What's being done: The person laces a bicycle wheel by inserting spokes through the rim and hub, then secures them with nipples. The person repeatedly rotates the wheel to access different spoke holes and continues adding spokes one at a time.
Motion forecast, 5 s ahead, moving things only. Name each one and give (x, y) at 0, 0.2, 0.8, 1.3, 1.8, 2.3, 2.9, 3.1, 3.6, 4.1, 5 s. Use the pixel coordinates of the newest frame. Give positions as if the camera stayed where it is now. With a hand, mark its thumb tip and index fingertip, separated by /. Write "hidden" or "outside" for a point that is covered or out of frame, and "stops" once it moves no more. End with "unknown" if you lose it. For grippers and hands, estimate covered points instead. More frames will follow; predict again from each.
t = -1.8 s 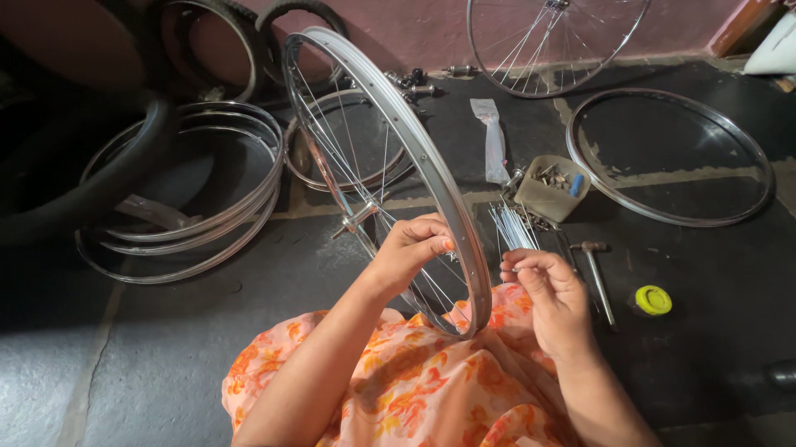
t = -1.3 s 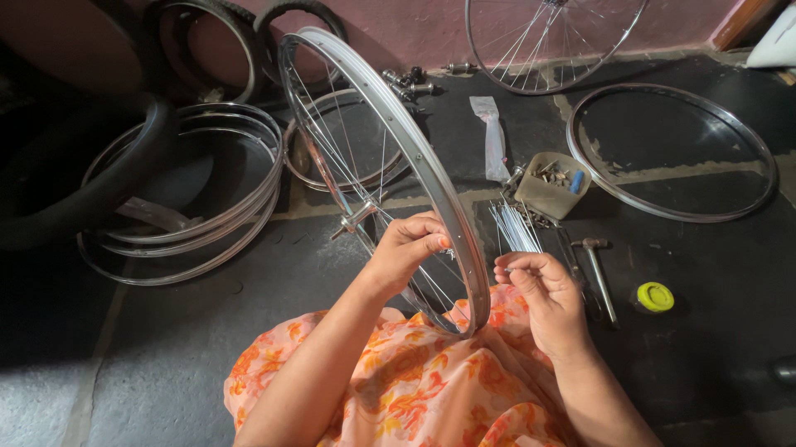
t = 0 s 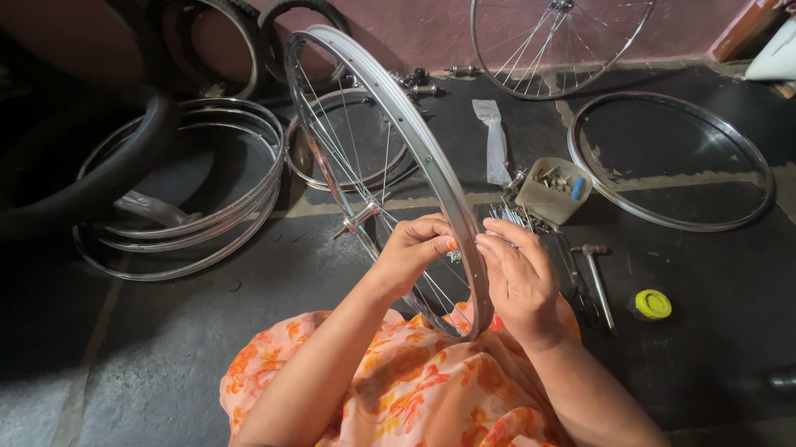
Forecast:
right hand: (483, 244)/(483, 235) (476, 243)/(474, 234) (473, 244)/(471, 238) (473, 245)/(471, 237) (473, 261)/(461, 247) (480, 269)/(470, 248) (496, 282)/(515, 244) (495, 283)/(511, 246) (494, 286)/(507, 249) (488, 281)/(507, 244) (503, 226)/(480, 250)

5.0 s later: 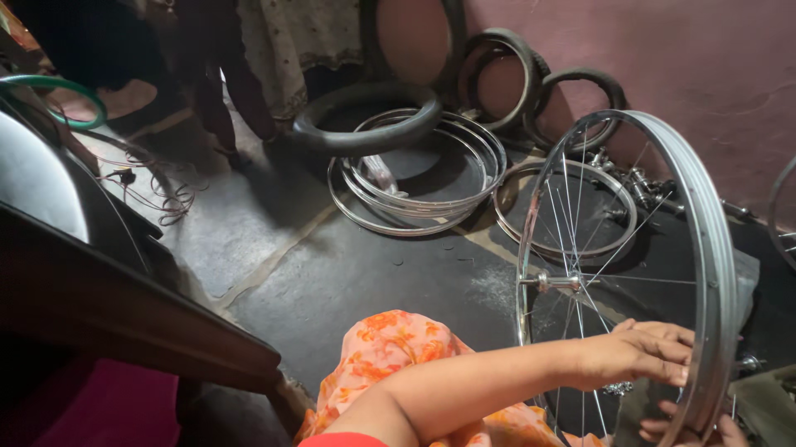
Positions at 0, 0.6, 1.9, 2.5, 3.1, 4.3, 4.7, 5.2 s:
partly laced silver bicycle wheel: (616, 286) (622, 278) (586, 213) (618, 230) (643, 240) (642, 233) (648, 234) (652, 235)
thin steel spoke: hidden hidden (689, 255) (679, 294) (714, 258) (673, 287) (703, 283) (697, 314)
left hand: (684, 377)/(697, 382) (667, 338)/(681, 341) (501, 188)/(531, 132) (517, 187)/(564, 141) (549, 187)/(602, 149) (573, 187)/(616, 143) (622, 194)/(619, 150) (631, 193)/(618, 157)
right hand: (717, 402)/(661, 404) (670, 397)/(694, 374) (549, 368)/(546, 355) (649, 282)/(656, 272) (668, 255)/(662, 250) (678, 277)/(680, 272) (663, 271)/(658, 258) (675, 296)/(665, 292)

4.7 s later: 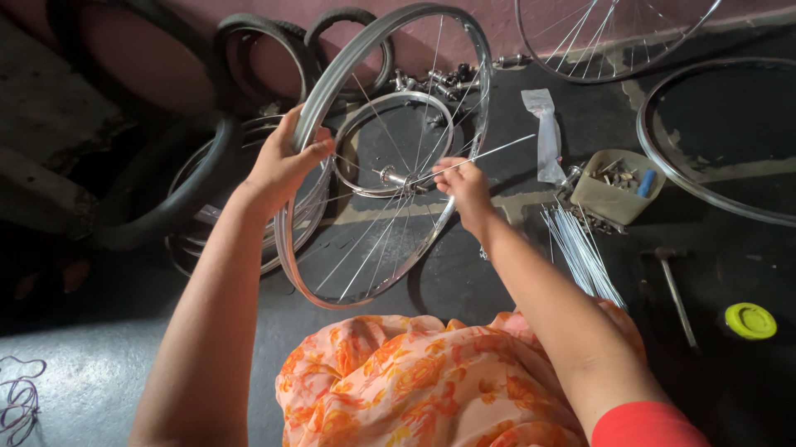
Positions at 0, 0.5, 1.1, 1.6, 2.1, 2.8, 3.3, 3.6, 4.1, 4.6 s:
partly laced silver bicycle wheel: (386, 161) (386, 162) (384, 163) (377, 166) (378, 170) (380, 170) (382, 168) (383, 168) (381, 172) (378, 176)
thin steel spoke: (475, 158) (485, 185) (476, 218) (389, 143) (369, 129) (363, 133) (362, 133) (373, 127) hidden hidden
left hand: (334, 147)/(314, 106) (332, 144)/(318, 112) (332, 146)/(317, 115) (330, 159)/(318, 127) (329, 163)/(321, 132) (324, 164)/(319, 133) (326, 159)/(322, 129) (330, 168)/(322, 135) (326, 184)/(320, 151) (320, 202)/(313, 165)
right hand: (445, 168)/(438, 159) (464, 182)/(458, 183) (459, 213)/(463, 209) (398, 176)/(393, 162) (390, 160)/(370, 133) (379, 151)/(367, 138) (387, 150)/(367, 130) (383, 143)/(393, 153) (380, 159)/(386, 124) (389, 141)/(387, 137)

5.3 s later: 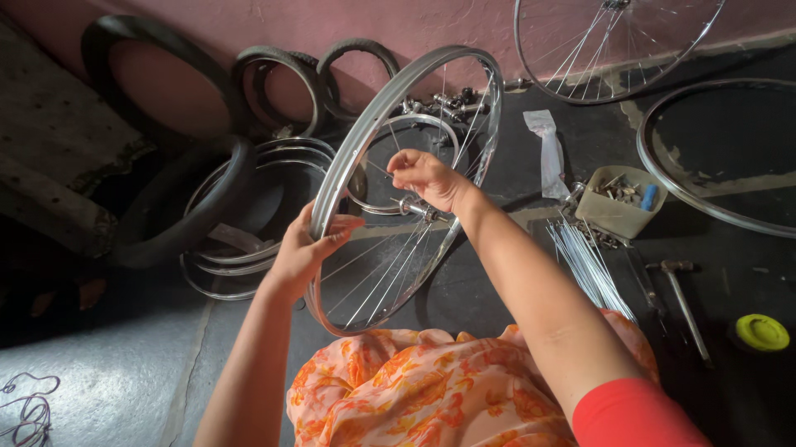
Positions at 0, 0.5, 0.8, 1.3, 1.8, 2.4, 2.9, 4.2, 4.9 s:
partly laced silver bicycle wheel: (404, 192) (393, 196) (390, 216) (409, 231) (394, 219) (393, 188) (391, 183) (434, 215) (428, 217)
left hand: (348, 234)/(341, 196) (386, 291)/(365, 260) (386, 274)/(353, 233) (410, 261)/(412, 233) (381, 308)/(388, 258) (373, 263)/(380, 229) (369, 257)/(380, 223) (487, 242)/(485, 219) (472, 257)/(478, 262)
right hand: (394, 174)/(388, 169) (396, 184)/(390, 180) (393, 216)/(389, 211) (418, 234)/(406, 226) (518, 266)/(515, 260) (502, 276)/(498, 259) (499, 254)/(505, 255) (490, 351)/(483, 345) (493, 369)/(488, 367)

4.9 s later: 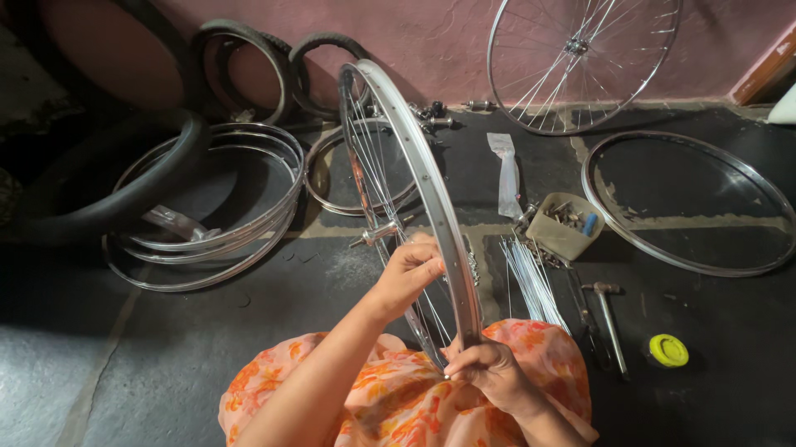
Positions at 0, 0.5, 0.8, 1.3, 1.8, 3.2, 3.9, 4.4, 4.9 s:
partly laced silver bicycle wheel: (405, 221) (404, 222) (401, 224) (397, 226) (396, 224) (399, 221) (401, 220) (398, 220) (372, 213)
small metal spoke nipple: (446, 376) (473, 322) (491, 284) (448, 262) (450, 263) hidden hidden hidden hidden
left hand: (447, 265)/(451, 270) (447, 264)/(453, 265) (448, 265)/(454, 264) (444, 265)/(449, 265) (447, 265)/(453, 263) (449, 264)/(462, 259) (445, 266)/(459, 254) (436, 249)/(459, 243) (390, 265)/(372, 210)
right hand: (456, 377)/(451, 375) (486, 368)/(483, 367) (505, 297)/(502, 285) (456, 272)/(451, 260) (458, 276)/(454, 265) (468, 342)/(490, 312) (459, 350)/(479, 318) (448, 346)/(471, 318) (394, 326)/(403, 305)

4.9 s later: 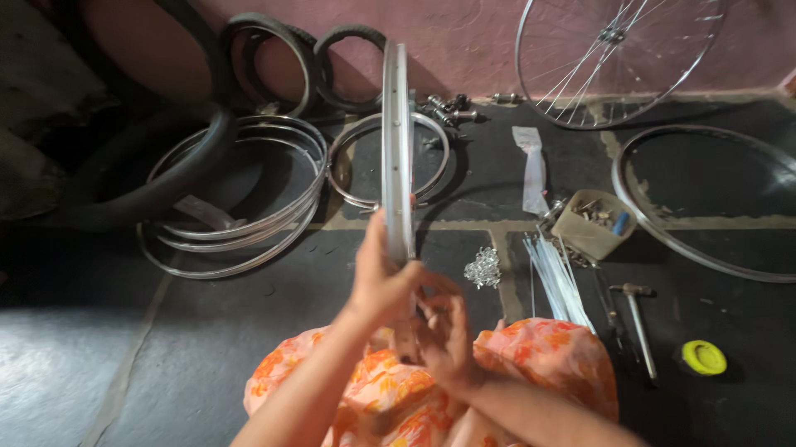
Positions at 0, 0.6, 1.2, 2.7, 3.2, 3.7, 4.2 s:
partly laced silver bicycle wheel: (398, 205) (399, 182) (399, 181) (417, 195) (397, 195) (399, 198) (411, 205)
left hand: (416, 258)/(399, 202) (312, 234)/(339, 181) (315, 239)/(340, 184) (340, 280)/(360, 223) (332, 306)/(341, 251) (360, 303)/(358, 271) (398, 219)/(410, 200)
right hand: (418, 320)/(428, 299) (437, 208)/(445, 193) (432, 172)/(434, 169) (412, 187)/(407, 162) (391, 171)/(400, 155) (402, 193)/(396, 189) (418, 218)/(418, 203)

